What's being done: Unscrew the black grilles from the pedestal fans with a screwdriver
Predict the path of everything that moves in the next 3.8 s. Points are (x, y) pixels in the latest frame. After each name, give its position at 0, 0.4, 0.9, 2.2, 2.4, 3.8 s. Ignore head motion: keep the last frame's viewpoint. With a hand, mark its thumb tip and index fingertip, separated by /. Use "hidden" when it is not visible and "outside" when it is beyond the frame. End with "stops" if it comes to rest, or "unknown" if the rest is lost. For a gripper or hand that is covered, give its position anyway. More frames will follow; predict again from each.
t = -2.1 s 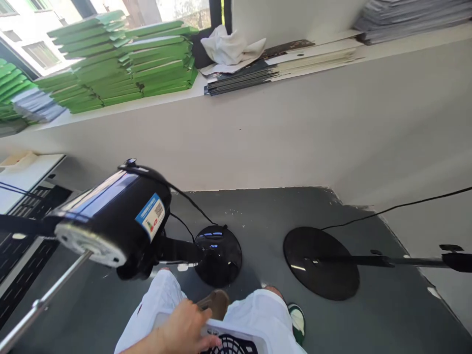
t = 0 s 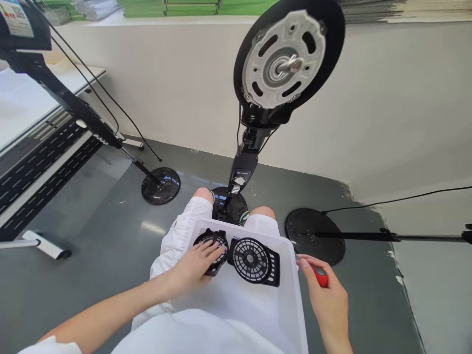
black round plastic grille: (210, 250) (227, 219) (255, 234) (296, 52) (291, 56) (293, 52)
red-handled screwdriver: (317, 273) (297, 266) (350, 232) (378, 60) (368, 54) (389, 109)
left hand: (206, 275)/(225, 248) (213, 220)/(215, 202) (248, 216)/(245, 203) (261, 72)/(239, 71) (257, 50)/(250, 41) (229, 31)/outside
right hand: (303, 259)/(302, 259) (273, 253)/(270, 250) (316, 213)/(317, 186) (336, 28)/(346, 30) (327, 27)/(341, 18) (372, 78)/(389, 51)

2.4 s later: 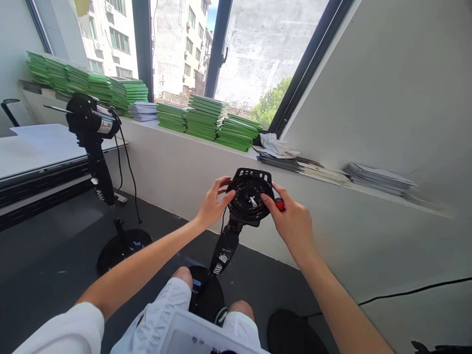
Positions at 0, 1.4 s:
red-handled screwdriver: (280, 206) (293, 233)
left hand: (236, 189)/(232, 179) (225, 182)/(226, 163)
right hand: (262, 193)/(269, 184) (282, 218)/(288, 205)

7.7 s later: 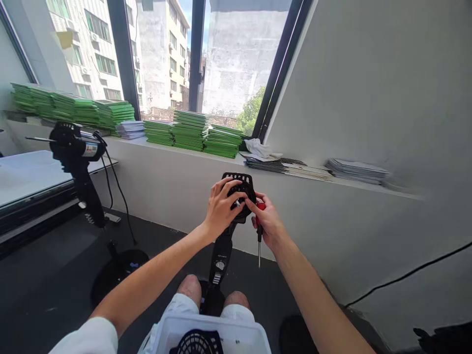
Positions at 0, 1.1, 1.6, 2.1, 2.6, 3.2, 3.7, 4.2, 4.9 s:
red-handled screwdriver: (260, 222) (258, 219) (258, 217) (258, 220) (258, 218) (256, 220) (281, 209) (273, 206) (262, 202)
left hand: (243, 199)/(245, 195) (238, 202)/(243, 197) (242, 202)/(244, 185) (242, 203)/(243, 198) stops
right hand: (245, 196)/(250, 194) (240, 200)/(247, 194) (243, 196)/(248, 194) (244, 198)/(250, 197) (244, 199)/(250, 197) (245, 196)/(249, 196) (315, 194)/(303, 224) unknown

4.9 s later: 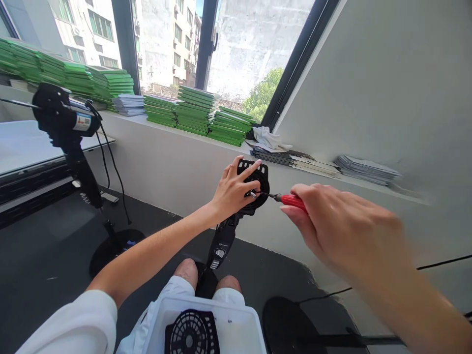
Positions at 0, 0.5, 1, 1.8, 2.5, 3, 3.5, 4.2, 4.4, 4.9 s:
red-handled screwdriver: (288, 200) (285, 200) (285, 198) (296, 192) (286, 198) (294, 202) (293, 203) (295, 205) (296, 198) (293, 200)
left hand: (255, 189)/(254, 191) (255, 191)/(254, 190) (246, 197)/(235, 153) stops
right hand: (285, 203)/(288, 193) (284, 201)/(296, 196) (281, 198)/(296, 196) (292, 190)/(313, 189) (283, 199)/(300, 195) (285, 199)/(310, 200) (286, 206)/(311, 201) (286, 205)/(312, 204) (290, 202)/(321, 209) (295, 195)/(308, 192)

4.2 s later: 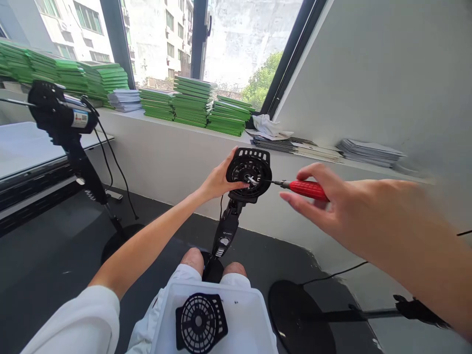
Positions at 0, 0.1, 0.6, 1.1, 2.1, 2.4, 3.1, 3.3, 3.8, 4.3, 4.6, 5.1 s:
black round plastic grille: (201, 322) (201, 322) (201, 322) (201, 322) (201, 322) (201, 322) (201, 322) (201, 322) (201, 322) (197, 321) outside outside
red-handled screwdriver: (299, 187) (300, 180) (297, 183) (299, 182) (299, 174) (306, 185) (303, 183) (293, 183) (307, 185) (291, 307) (265, 324) (261, 332)
left hand: (250, 185)/(237, 144) (250, 184)/(237, 143) (249, 184)/(237, 143) (250, 185)/(237, 143) (249, 185)/(236, 143) (248, 186)/(235, 144) (247, 187)/(235, 147) (248, 186)/(235, 146) (244, 188)/(230, 150) (214, 329)/(221, 316) (207, 340)/(215, 340) (196, 312)/(220, 299)
right hand: (290, 187)/(316, 185) (294, 184)/(326, 189) (299, 177)/(312, 174) (294, 175)/(320, 182) (303, 173)/(322, 174) (296, 181)/(312, 181) (292, 180)/(312, 180) (290, 183)/(298, 173) (304, 181)/(327, 181) (292, 298)/(294, 305) (274, 315)/(272, 321) (268, 321)/(266, 330)

